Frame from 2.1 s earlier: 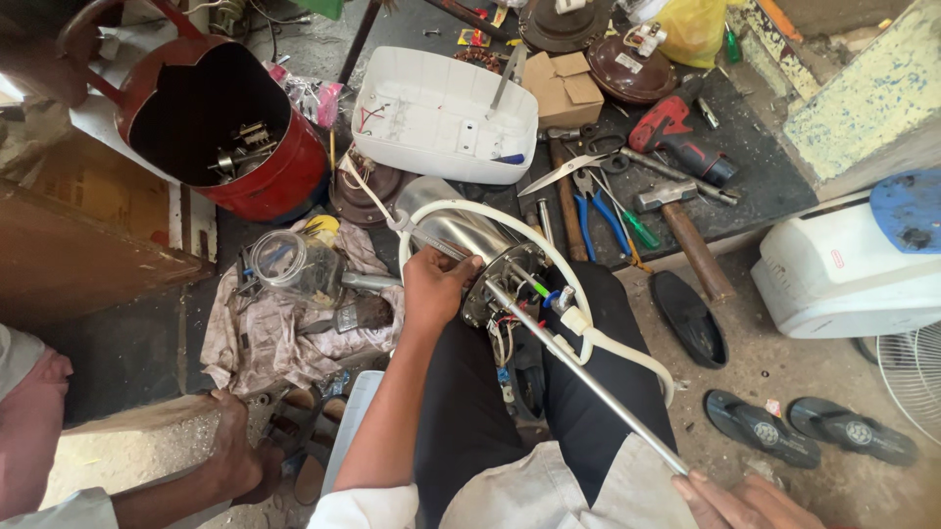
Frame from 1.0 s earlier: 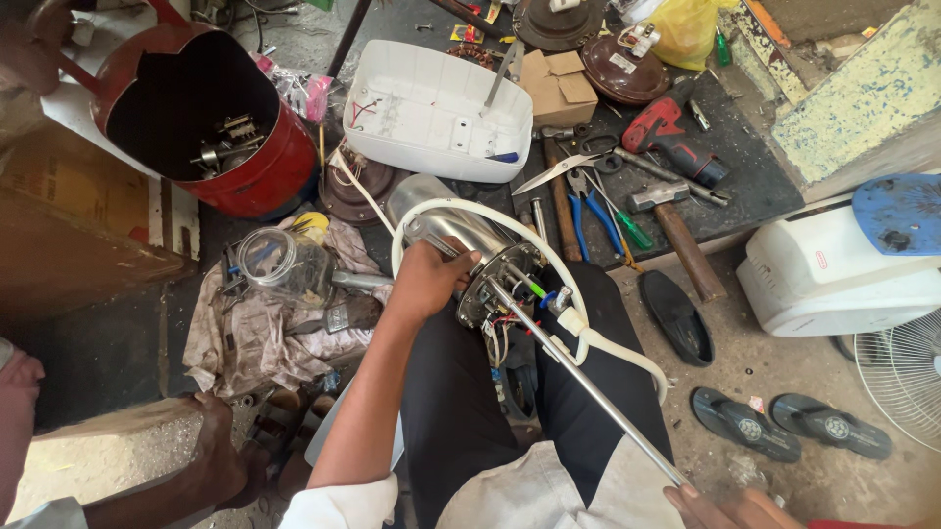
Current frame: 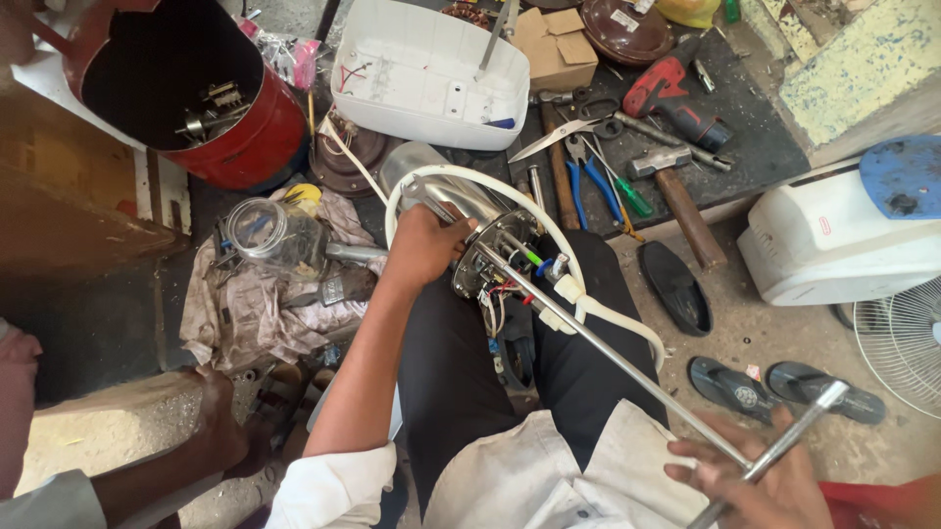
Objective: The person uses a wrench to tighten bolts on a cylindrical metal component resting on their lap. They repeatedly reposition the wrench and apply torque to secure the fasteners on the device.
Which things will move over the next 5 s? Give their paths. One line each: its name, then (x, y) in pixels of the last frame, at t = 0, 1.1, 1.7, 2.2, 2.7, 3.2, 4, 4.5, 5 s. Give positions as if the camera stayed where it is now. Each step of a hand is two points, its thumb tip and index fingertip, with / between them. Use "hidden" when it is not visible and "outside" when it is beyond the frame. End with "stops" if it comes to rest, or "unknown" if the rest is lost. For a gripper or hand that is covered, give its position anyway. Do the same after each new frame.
long T-handle socket wrench: (617, 359) (619, 371) (623, 357) (616, 375) (610, 365) (610, 385) (604, 385) (613, 387) (618, 383)
small open-end spanner: (440, 210) (451, 202) (459, 201) (467, 195) (471, 189) (475, 191) stops
left hand: (475, 222)/(467, 230) (482, 208)/(463, 234) (489, 206)/(479, 220) (481, 202)/(478, 212) (487, 195)/(469, 215) (486, 200)/(470, 221) (488, 204)/(475, 226) stops
right hand: (717, 451)/(760, 402) (769, 473)/(755, 446) (748, 500)/(787, 433) (698, 490)/(687, 412) (695, 455)/(679, 412) (666, 481)/(666, 431) (671, 484)/(669, 452) (668, 472)/(661, 440) (692, 450)/(689, 425)

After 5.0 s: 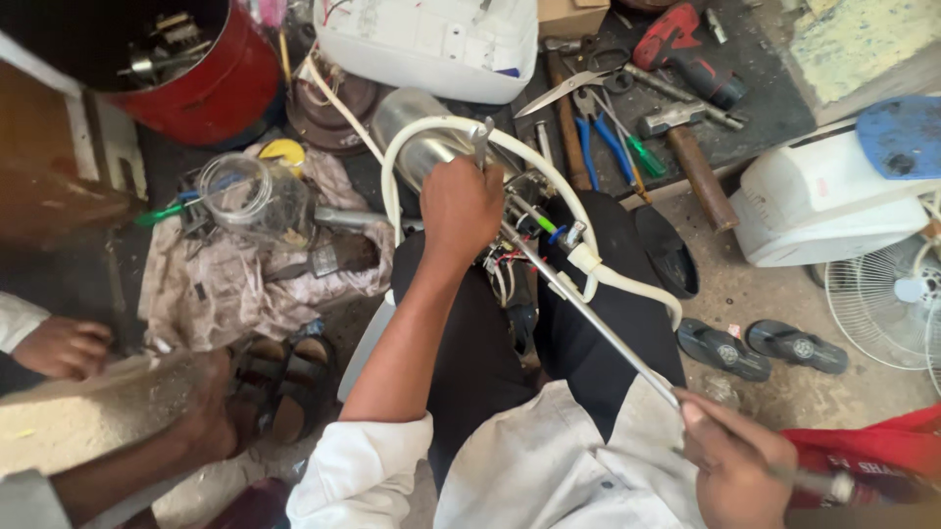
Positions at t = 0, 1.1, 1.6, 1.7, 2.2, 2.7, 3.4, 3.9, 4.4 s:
long T-handle socket wrench: (623, 350) (626, 354) (620, 346) (619, 344) (602, 332) (603, 328) (593, 340) stops
small open-end spanner: (481, 156) (494, 154) (498, 160) (498, 159) (440, 194) (440, 197) (441, 201) (443, 209) (443, 222)
left hand: (496, 166)/(480, 189) (501, 169)/(491, 191) (502, 174)/(489, 195) (501, 176)/(487, 197) (482, 173)/(464, 202) (479, 178)/(480, 198) (471, 173)/(482, 191) (468, 188)/(480, 177) (468, 196)/(482, 202)
right hand: (698, 412)/(695, 388) (691, 437)/(700, 413) (681, 420)/(683, 396) (685, 428)/(689, 404) (669, 403)/(674, 387) (652, 400)/(654, 375) (642, 431)/(649, 392) (673, 431)/(651, 407) (683, 430)/(685, 405)

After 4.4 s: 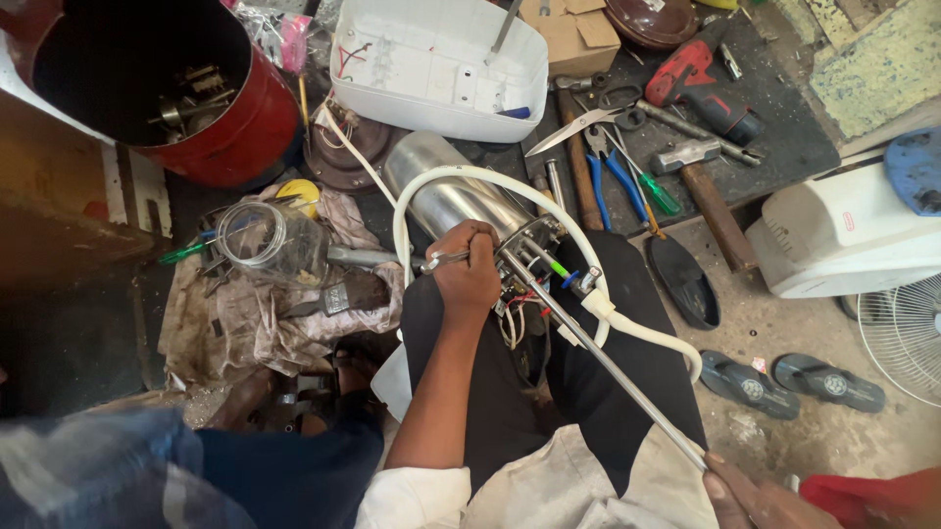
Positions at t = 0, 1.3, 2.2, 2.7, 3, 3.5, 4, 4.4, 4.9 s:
long T-handle socket wrench: (615, 373) (621, 373) (617, 393) (605, 391) (597, 398) (594, 403) (606, 383) (601, 381) (610, 369)
small open-end spanner: (454, 257) (451, 240) (411, 266) (411, 264) (412, 267) (432, 247) (419, 272) (423, 285) (429, 289)
left hand: (479, 232)/(493, 237) (480, 222)/(479, 217) (455, 268)/(452, 252) (458, 262)/(461, 254) (457, 260)/(459, 254) (466, 255)/(465, 252) (454, 258)/(467, 251) (455, 271)/(459, 254) (477, 284)/(473, 249)
right hand: (706, 472)/(708, 444) (713, 453)/(711, 428) (704, 487)/(706, 463) (693, 480)/(689, 460) (687, 494)/(677, 480) (678, 519)/(652, 489) (715, 461)/(727, 429) (731, 479)/(735, 454) (748, 474)/(742, 415)

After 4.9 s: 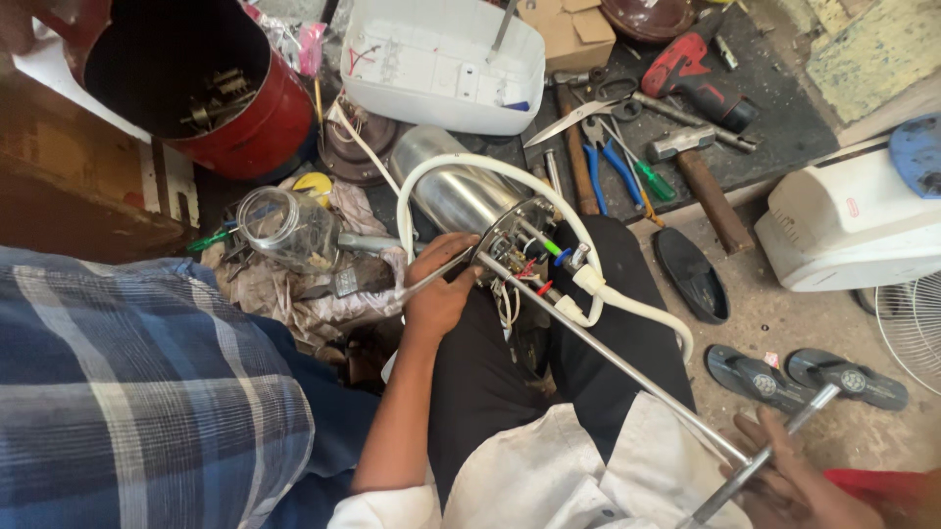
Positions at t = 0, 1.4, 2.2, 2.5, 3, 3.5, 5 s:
long T-handle socket wrench: (615, 360) (636, 344) (621, 356) (623, 360) (629, 355) (625, 368) (652, 357)
small open-end spanner: (434, 276) (477, 191) (421, 216) (431, 224) (428, 267) (426, 261) (477, 195)
left hand: (479, 272)/(476, 238) (491, 227)/(480, 225) (470, 229)/(461, 234) (475, 229)/(473, 230) (467, 251)/(470, 237) (467, 252)/(472, 244) (484, 230)/(495, 217)
right hand: (754, 463)/(748, 405) (776, 442)/(854, 374) (763, 436)/(742, 394) (748, 458)/(731, 386) (751, 442)/(755, 429) (735, 453)/(736, 434) (749, 422)/(747, 379)

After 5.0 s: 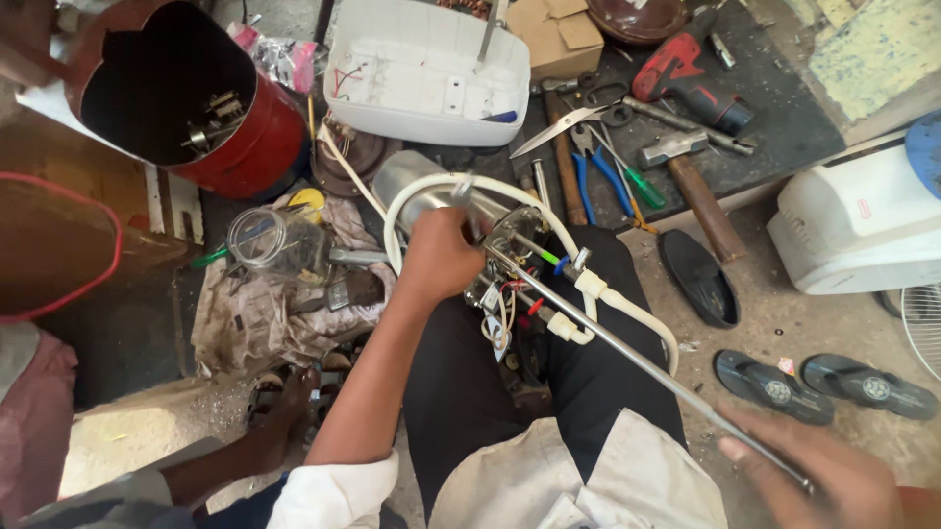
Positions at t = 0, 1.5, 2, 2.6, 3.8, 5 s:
long T-handle socket wrench: (647, 367) (637, 367) (641, 372) (639, 368) (641, 366) (611, 382)
small open-end spanner: (465, 206) (413, 258) (424, 261) (426, 287) (438, 292) (430, 287)
left hand: (473, 241)/(484, 227) (463, 242)/(462, 246) (466, 255)/(466, 254) (459, 275)/(466, 256) (482, 259)/(476, 254) (455, 250)/(467, 254)
right hand: (747, 437)/(745, 392) (751, 446)/(740, 426) (756, 457)/(754, 434) (755, 449)/(754, 426) (755, 451)/(763, 430) (708, 486)/(707, 430)

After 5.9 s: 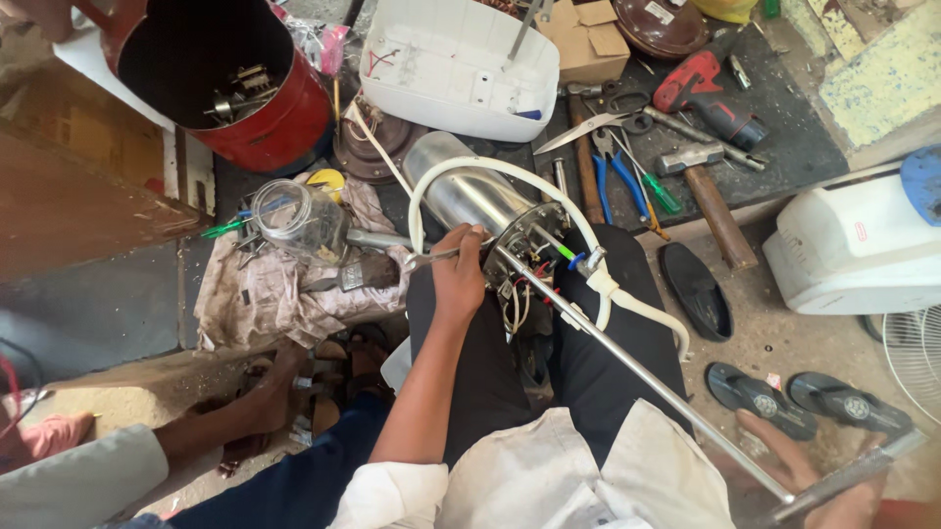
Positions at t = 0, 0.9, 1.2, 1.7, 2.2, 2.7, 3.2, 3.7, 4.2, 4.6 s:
long T-handle socket wrench: (641, 372) (677, 347) (680, 342) (673, 366) (644, 367) (649, 380) (646, 378) (638, 380) (620, 388) (622, 384)
small open-end spanner: (445, 254) (475, 184) (483, 186) (503, 174) (502, 177) (502, 194) (507, 217) (512, 211) (495, 210) (491, 213)
left hand: (475, 228)/(483, 244) (504, 187)/(498, 212) (511, 192)/(506, 211) (522, 191)/(506, 219) (528, 203)/(500, 222) (519, 210)/(501, 223) (522, 207)/(509, 227) (527, 216)/(512, 232) (510, 216)/(499, 235) (504, 213)/(500, 228)
right hand: (758, 444)/(760, 408) (750, 487)/(744, 411) (795, 448)/(751, 384) (763, 448)/(747, 414) (714, 455)/(719, 418) (729, 483)/(715, 449) (742, 458)/(727, 425) (724, 444)/(720, 460) (710, 481)/(699, 446) (695, 476)/(685, 452)

